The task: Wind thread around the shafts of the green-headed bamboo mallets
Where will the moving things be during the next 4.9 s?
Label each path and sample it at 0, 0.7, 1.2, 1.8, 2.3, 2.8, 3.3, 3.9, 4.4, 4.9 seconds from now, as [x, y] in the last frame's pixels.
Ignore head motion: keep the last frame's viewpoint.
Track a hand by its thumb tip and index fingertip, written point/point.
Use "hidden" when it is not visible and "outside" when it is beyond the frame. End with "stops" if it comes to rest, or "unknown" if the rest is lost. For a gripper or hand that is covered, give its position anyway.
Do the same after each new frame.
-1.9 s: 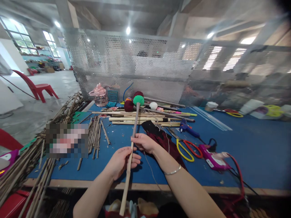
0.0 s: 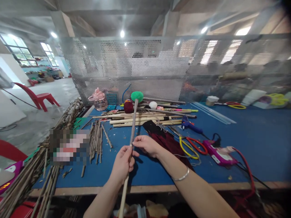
green-headed bamboo mallet: [132, 140] [134, 140] [136, 139] [137, 136] [137, 136] [137, 136] [137, 135] [140, 136] [141, 134] [143, 133]
left hand: [132, 145]/[132, 150] [135, 148]/[137, 151] [134, 125]/[131, 125] [140, 129]/[137, 133] [140, 132]/[139, 133] [141, 131]/[139, 134] [141, 131]/[140, 132] [145, 147]/[139, 149] [147, 144]/[144, 146] [147, 145]/[140, 146]
right hand: [132, 142]/[136, 144] [133, 141]/[133, 143] [133, 142]/[138, 144] [136, 139]/[136, 142] [135, 140]/[138, 143] [135, 139]/[135, 142] [135, 139]/[138, 141] [136, 139]/[139, 143] [139, 136]/[142, 140] [139, 134]/[143, 137]

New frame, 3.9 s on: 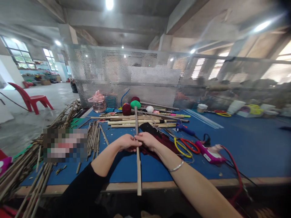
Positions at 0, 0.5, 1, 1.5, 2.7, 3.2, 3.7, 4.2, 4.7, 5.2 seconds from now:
left hand: [142, 144]/[136, 147] [144, 140]/[142, 144] [144, 142]/[138, 144] [143, 140]/[138, 143] [145, 137]/[139, 140] [144, 136]/[143, 141] [143, 136]/[142, 141] [142, 136]/[140, 140] [143, 136]/[142, 139] [143, 137]/[143, 139]
right hand: [134, 136]/[137, 141] [137, 133]/[139, 138] [137, 132]/[140, 136] [138, 133]/[142, 135] [139, 130]/[143, 134] [139, 131]/[142, 134] [139, 132]/[140, 135] [138, 132]/[140, 135] [138, 132]/[139, 135] [140, 132]/[141, 134]

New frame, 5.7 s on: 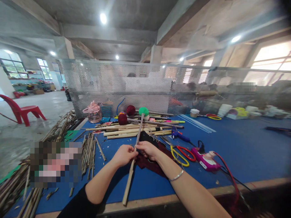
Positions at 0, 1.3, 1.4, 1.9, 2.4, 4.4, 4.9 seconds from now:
green-headed bamboo mallet: [137, 143] [133, 146] [134, 147] [137, 143] [136, 143] [120, 133] [120, 134]
long gray thread: hidden hidden hidden hidden hidden [184, 194] [155, 197]
left hand: [140, 152]/[135, 156] [139, 153]/[139, 154] [137, 153]/[139, 153] [141, 152]/[136, 153] [141, 151]/[137, 153] [120, 135]/[121, 139] [120, 136]/[122, 139]

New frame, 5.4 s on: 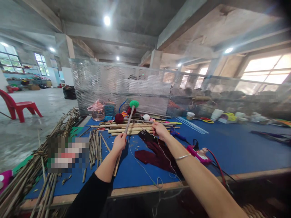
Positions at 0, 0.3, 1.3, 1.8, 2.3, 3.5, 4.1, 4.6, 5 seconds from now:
green-headed bamboo mallet: [126, 131] [126, 132] [126, 132] [127, 133] [128, 128] [127, 131] [127, 131] [130, 132] [134, 134]
long gray thread: [159, 183] [159, 183] [161, 200] [153, 188] [142, 170] [151, 184] [151, 184] [151, 173] [151, 177]
left hand: [126, 134]/[128, 136] [126, 134]/[128, 136] [127, 133]/[128, 136] [127, 134]/[128, 137] [127, 134]/[128, 138] [127, 134]/[128, 137] [128, 133]/[129, 136] [131, 134]/[131, 139] [137, 136]/[135, 139]
right hand: [152, 125]/[152, 129] [165, 110]/[167, 114] unknown

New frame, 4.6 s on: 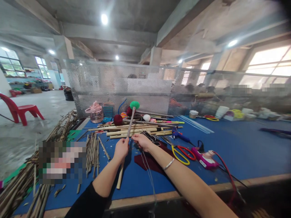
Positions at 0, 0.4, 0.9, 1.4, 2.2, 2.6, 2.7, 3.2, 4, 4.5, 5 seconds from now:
green-headed bamboo mallet: [128, 135] [132, 137] [137, 142] stops
left hand: [130, 137]/[130, 143] [136, 139]/[133, 143] [142, 146]/[139, 150] [141, 146]/[139, 149] [141, 147]/[141, 149] [141, 146]/[141, 149] [141, 147]/[140, 150] [141, 147]/[139, 151] [142, 151]/[135, 154] [141, 148]/[133, 152] [142, 145]/[136, 150]
right hand: [130, 138]/[133, 140] [134, 139]/[135, 141] [136, 141]/[138, 144] [137, 140]/[140, 143] [137, 141]/[136, 143] [137, 141]/[136, 143] [136, 141]/[137, 144] [136, 142]/[137, 145] [133, 143]/[135, 147] [133, 143]/[134, 146] [135, 141]/[138, 144]

